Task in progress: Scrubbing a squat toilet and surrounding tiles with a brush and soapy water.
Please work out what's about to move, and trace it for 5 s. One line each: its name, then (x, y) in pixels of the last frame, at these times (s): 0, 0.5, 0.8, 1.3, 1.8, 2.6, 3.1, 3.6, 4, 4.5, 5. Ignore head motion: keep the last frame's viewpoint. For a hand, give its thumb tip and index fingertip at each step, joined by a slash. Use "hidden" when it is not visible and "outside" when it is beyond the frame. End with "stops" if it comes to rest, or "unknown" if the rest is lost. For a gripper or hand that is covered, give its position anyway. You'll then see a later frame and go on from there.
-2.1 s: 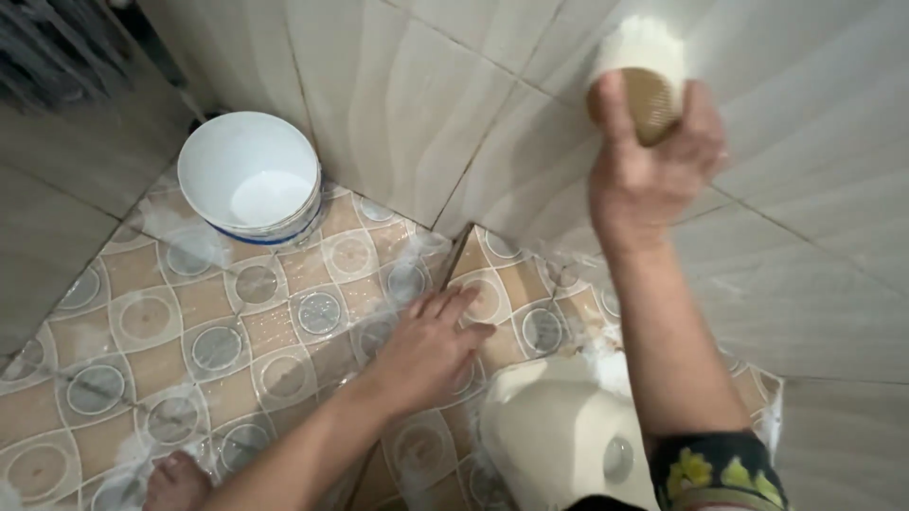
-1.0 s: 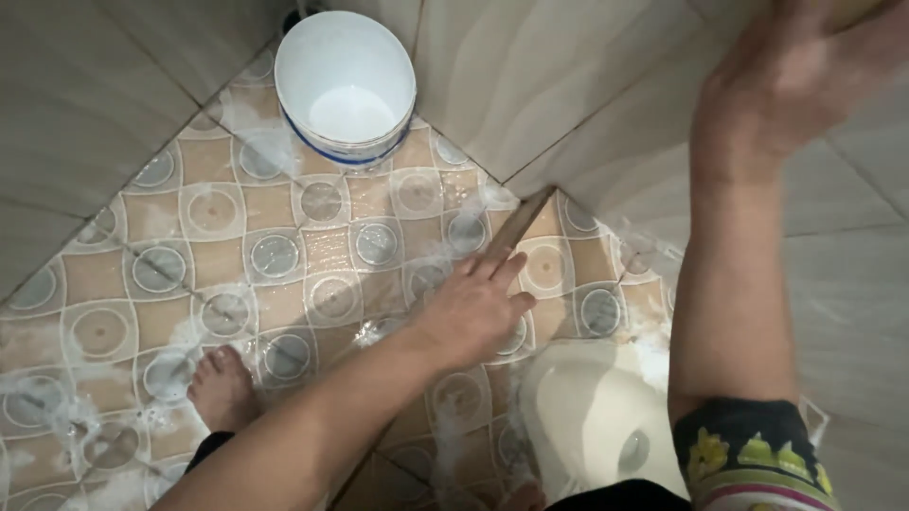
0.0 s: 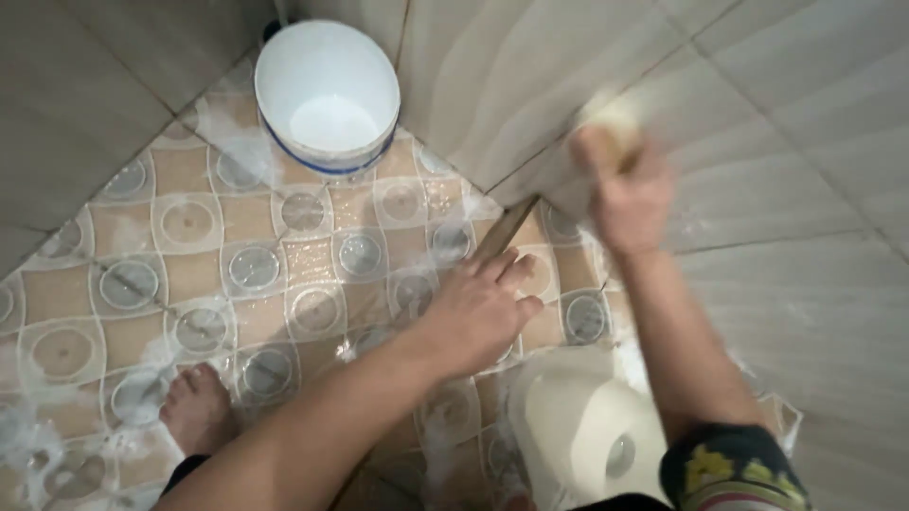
tan scrub brush with white bristles: (611, 135) (562, 222) (516, 298) (547, 225) (594, 246) (501, 339) (587, 329) (603, 336) (723, 398) (735, 403) (768, 442)
left hand: (514, 320)/(529, 308) (500, 331)/(513, 319) (500, 314)/(510, 302) (518, 284)/(536, 269) (511, 339)/(528, 307) (496, 372)/(513, 343) (526, 378)/(544, 351) (639, 418)/(658, 399) (633, 414)/(652, 396) (618, 396)/(639, 370) (626, 377)/(646, 348)
right hand: (604, 171)/(586, 137) (547, 250)/(553, 208) (516, 307)/(511, 273) (534, 264)/(539, 224) (569, 268)/(595, 232) (521, 352)/(513, 328) (584, 350)/(609, 344) (599, 355)/(608, 354) (690, 405)/(732, 397) (699, 392)/(742, 386) (726, 425)/(755, 419)

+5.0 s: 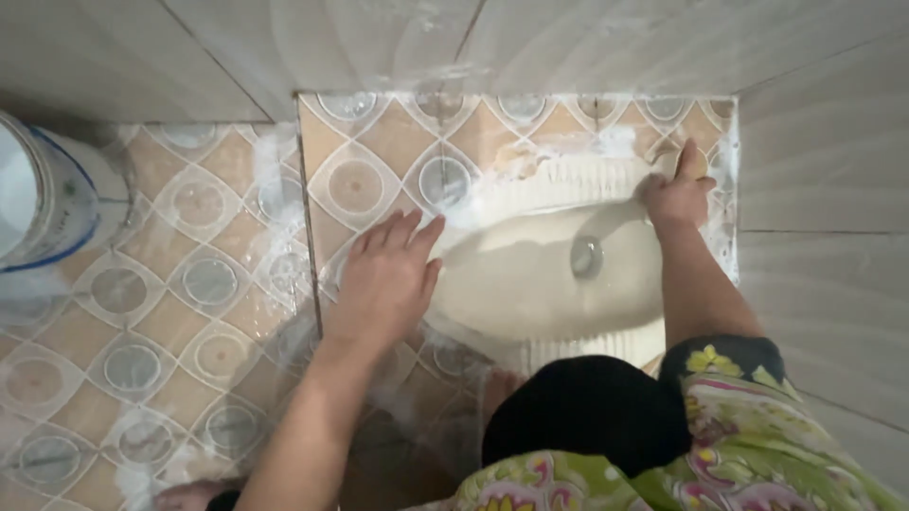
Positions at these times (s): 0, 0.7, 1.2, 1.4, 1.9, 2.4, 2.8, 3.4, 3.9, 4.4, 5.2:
tan scrub brush with white bristles: (683, 165) (555, 181) (617, 195) (608, 182) (544, 122) (462, 167) (494, 152) (387, 190) (287, 225) (329, 109) (229, 41)
left hand: (435, 262)/(437, 216) (577, 264)/(590, 230) (607, 250)/(620, 218) (583, 237)/(594, 204) (563, 221)/(574, 191) (493, 197)/(493, 163) (419, 225)/(419, 190) (349, 254)/(343, 217) (315, 313)/(306, 271) (285, 308)/(277, 269) (262, 346)/(253, 304)
right hand: (637, 176)/(662, 150) (567, 204)/(588, 177) (609, 211)/(622, 188) (589, 208)/(609, 175) (551, 148)/(571, 104) (476, 190)/(487, 162) (477, 178)/(488, 140) (338, 257)/(312, 227) (303, 248)/(267, 217) (334, 147)/(317, 97) (277, 88)/(208, 96)

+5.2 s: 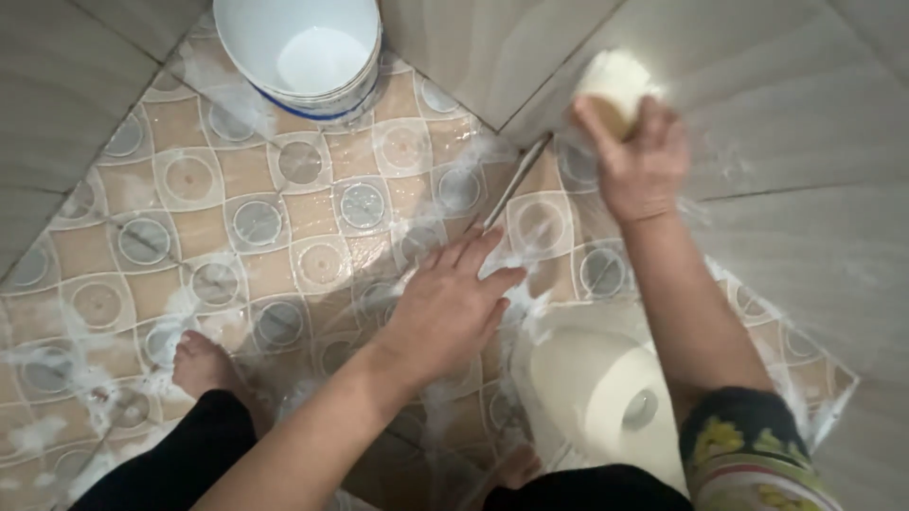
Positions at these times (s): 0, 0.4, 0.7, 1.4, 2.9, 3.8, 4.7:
tan scrub brush with white bristles: (614, 99) (605, 103) (545, 128) outside (492, 204) (471, 188) (462, 205)
left hand: (497, 312)/(516, 279) (495, 320)/(517, 287) (496, 319)/(516, 286) (440, 326)/(474, 289) (403, 341)/(424, 309) (306, 374)/(319, 338) (304, 381)/(316, 334)
right hand: (603, 144)/(570, 120) (593, 147)/(571, 97) (547, 155)/(527, 107) outside (488, 233)/(488, 207) (458, 236)/(457, 228) (463, 233)/(448, 224)

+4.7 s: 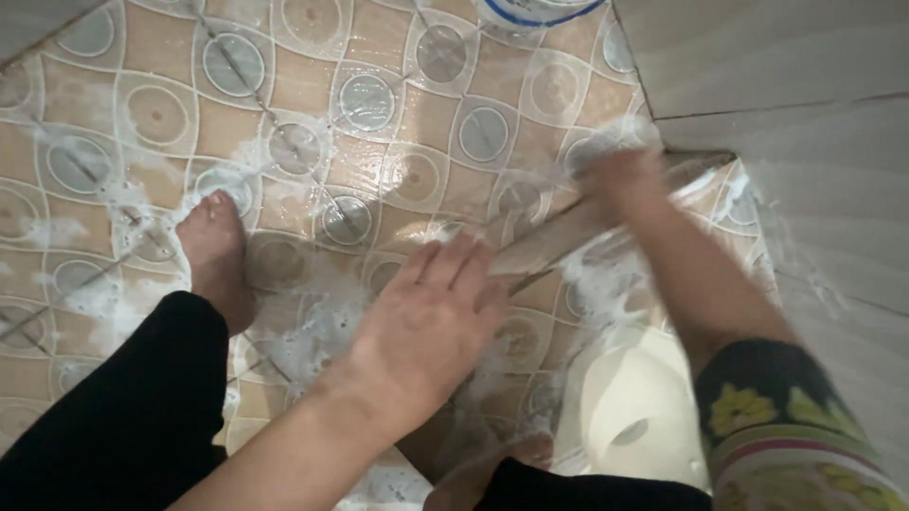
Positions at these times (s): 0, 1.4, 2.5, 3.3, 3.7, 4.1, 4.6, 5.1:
tan scrub brush with white bristles: (596, 177) (540, 190) (628, 149) (506, 243) (624, 171) (503, 271) (510, 267) (460, 286)
left hand: (466, 334)/(492, 286) (476, 358)/(515, 309) (469, 384)/(496, 334) (418, 352)/(443, 302) (431, 389)/(470, 332) (501, 400)/(529, 352) (433, 453)/(437, 415) outside/(242, 487)
right hand: (583, 207)/(568, 189) (545, 174)/(579, 158) (618, 168)/(622, 153) (515, 245)/(505, 233) (616, 204)/(614, 182) (526, 273)/(512, 246) (531, 267)/(526, 250) (468, 286)/(454, 270)

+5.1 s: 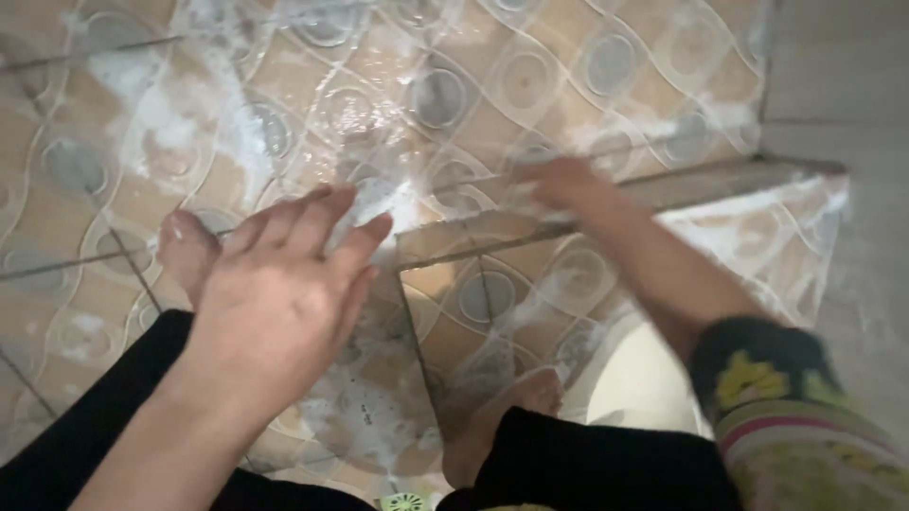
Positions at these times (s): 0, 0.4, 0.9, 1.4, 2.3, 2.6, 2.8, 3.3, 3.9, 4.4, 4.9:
tan scrub brush with white bristles: (531, 190) (621, 174) (606, 175) (549, 184) (409, 231) (534, 194) (523, 207) (482, 233) (535, 188) (473, 201) (425, 228)
left hand: (363, 270)/(374, 219) (282, 295)/(292, 245) (217, 311)/(218, 269) (194, 291)/(186, 242) (287, 301)/(288, 252) (313, 371)/(309, 320) (326, 397)/(321, 350) (261, 379)/(258, 338) (190, 403)/(179, 355) (179, 406)/(163, 352) (183, 385)/(174, 335)
right hand: (542, 192)/(530, 173) (599, 180)/(585, 159) (585, 184)/(571, 156) (530, 194)/(527, 165) (411, 240)/(389, 207) (533, 209)/(517, 175) (536, 223)/(517, 184) (486, 267)/(467, 220) (523, 198)/(509, 169) (477, 210)/(457, 180) (419, 241)/(392, 205)

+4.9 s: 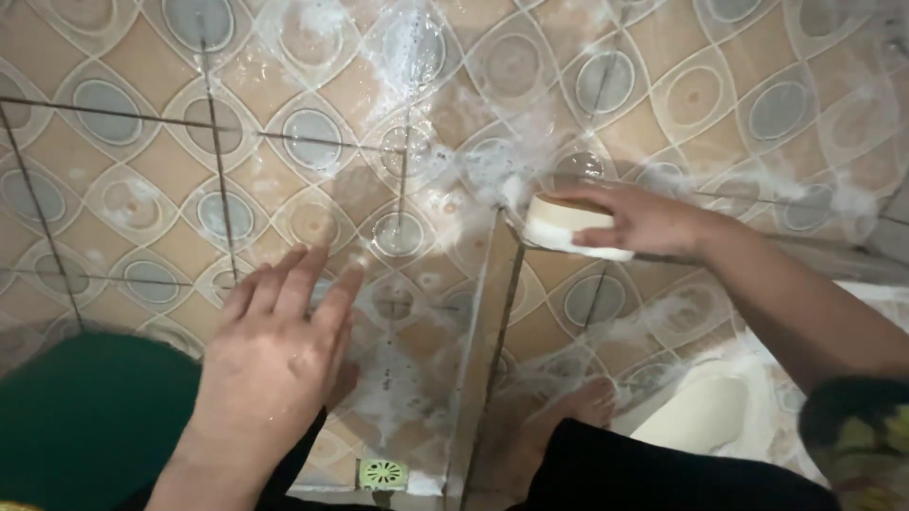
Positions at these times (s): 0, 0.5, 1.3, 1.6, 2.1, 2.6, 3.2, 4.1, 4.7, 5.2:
tan scrub brush with white bristles: (571, 227) (647, 218) (529, 386) (595, 297) (542, 374) (737, 304) (863, 329) (771, 264) (847, 277) (809, 335)
left hand: (347, 323)/(355, 266) (348, 315)/(357, 264) (493, 330)/(523, 279) (510, 356)/(545, 311) (545, 357)/(576, 316) (539, 351)/(571, 310) (563, 347)/(597, 303) (606, 327)/(634, 293) (670, 341)/(700, 311) (656, 348)/(688, 313)
right hand: (564, 239)/(538, 192) (641, 239)/(617, 189) (553, 386)/(518, 369) (606, 324)/(578, 297) (572, 367)/(542, 350) (699, 333)/(726, 298) (817, 333)/(880, 314) (747, 296)/(768, 253) (823, 310)/(861, 262) (786, 352)/(831, 333)

